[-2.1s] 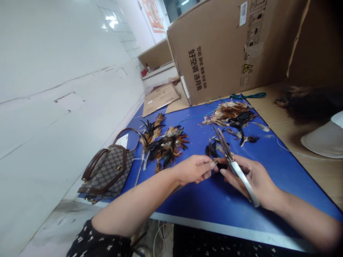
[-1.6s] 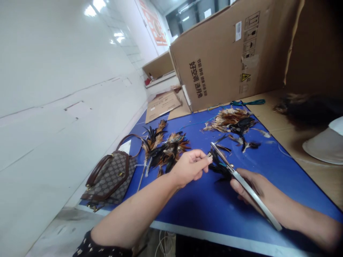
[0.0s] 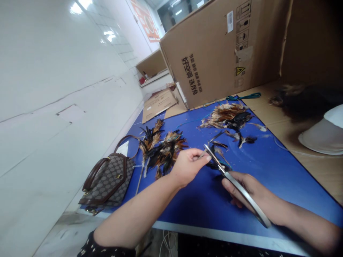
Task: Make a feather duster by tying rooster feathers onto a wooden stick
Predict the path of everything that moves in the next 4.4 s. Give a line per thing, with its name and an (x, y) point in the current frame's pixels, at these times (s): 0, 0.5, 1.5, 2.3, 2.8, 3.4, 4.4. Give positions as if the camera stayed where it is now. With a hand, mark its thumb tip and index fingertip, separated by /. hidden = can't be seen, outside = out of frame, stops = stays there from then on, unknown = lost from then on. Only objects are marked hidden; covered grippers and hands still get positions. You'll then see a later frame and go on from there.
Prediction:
silver scissors: (230, 177) (227, 169) (226, 160) (222, 158) (239, 145) (236, 159) (238, 169)
left hand: (214, 158)/(210, 160) (213, 150)/(210, 153) (213, 143)/(212, 147) (211, 143)/(209, 147) (213, 153)/(216, 158) (218, 161)/(216, 166) (209, 154)/(207, 160)
right hand: (220, 186)/(232, 193) (216, 175)/(228, 184) (217, 162)/(226, 176) (211, 160)/(224, 172) (220, 154)/(222, 148) (218, 169)/(223, 161) (227, 180)/(233, 183)

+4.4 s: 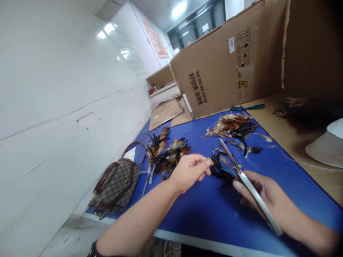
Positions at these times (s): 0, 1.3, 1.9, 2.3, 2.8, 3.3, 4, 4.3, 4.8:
silver scissors: (243, 177) (230, 178) (233, 178) (235, 179) (236, 179) (238, 178) (237, 180) (239, 181) (249, 168)
thin wooden stick: hidden hidden hidden hidden (174, 208) (182, 207) (182, 209) (181, 207) (192, 211)
left hand: (214, 161)/(212, 167) (205, 160)/(204, 166) (208, 161)/(207, 167) (212, 161)/(209, 164) (214, 160)/(210, 161) (210, 153)/(206, 164) (215, 159)/(207, 167) (217, 159)/(209, 167) (216, 155)/(220, 165)
right hand: (232, 187)/(238, 192) (226, 191)/(239, 190) (229, 190)/(243, 190) (230, 191)/(246, 191) (231, 188)/(245, 189) (232, 188)/(246, 191) (232, 190)/(246, 190) (235, 192)/(248, 192) (239, 179)/(248, 183)

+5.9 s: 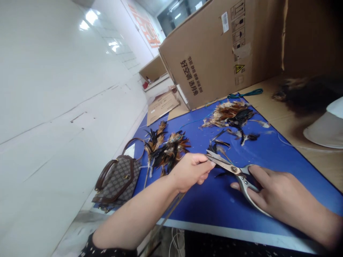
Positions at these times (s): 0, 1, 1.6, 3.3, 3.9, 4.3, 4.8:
silver scissors: (240, 173) (238, 163) (244, 162) (227, 170) (231, 176) (231, 178) (233, 180)
thin wooden stick: (173, 208) (176, 198) (173, 158) (147, 206) (160, 202) (162, 203) (165, 204)
thin wooden stick: (169, 206) (174, 198) (173, 158) (145, 206) (157, 202) (159, 202) (163, 203)
left hand: (219, 164)/(205, 171) (227, 180)/(222, 189) (217, 168)/(224, 162) (186, 156)/(195, 156) (202, 164)/(209, 167) (205, 165)/(210, 170) (206, 167)/(213, 173)
right hand: (239, 186)/(255, 184) (226, 177)/(225, 168) (231, 177)/(236, 172) (224, 190)/(228, 190) (226, 192)/(233, 189) (224, 192)/(236, 193) (227, 192)/(236, 199)

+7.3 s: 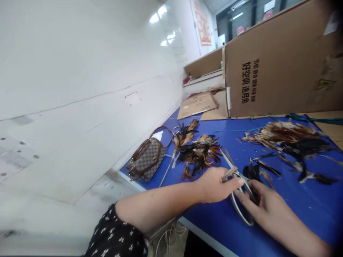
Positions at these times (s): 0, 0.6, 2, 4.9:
silver scissors: (237, 184) (169, 155) (245, 158) hidden
thin wooden stick: (228, 175) (162, 179) (245, 189) (261, 144)
thin wooden stick: (228, 175) (163, 179) (220, 181) (259, 145)
left hand: (241, 182)/(236, 188) (172, 153)/(170, 155) (288, 164)/(265, 159) (187, 143)/(188, 143)
right hand: (236, 192)/(242, 195) (234, 204)/(230, 189) (284, 232)/(303, 170) (270, 180)/(273, 174)

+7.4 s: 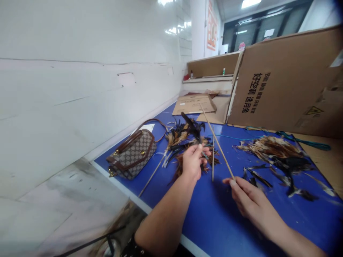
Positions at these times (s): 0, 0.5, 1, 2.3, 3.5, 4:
thin wooden stick: (221, 150) (230, 174) (241, 205) (244, 172) (254, 227) (232, 218)
small bunch of black feathers: (194, 129) (202, 135) (206, 139) (264, 184) (229, 147) (224, 144)
left hand: (203, 144)/(204, 145) (211, 149)/(211, 151) (217, 156)/(214, 156) (275, 216)/(267, 218) (233, 167)/(236, 167) (224, 161)/(228, 161)

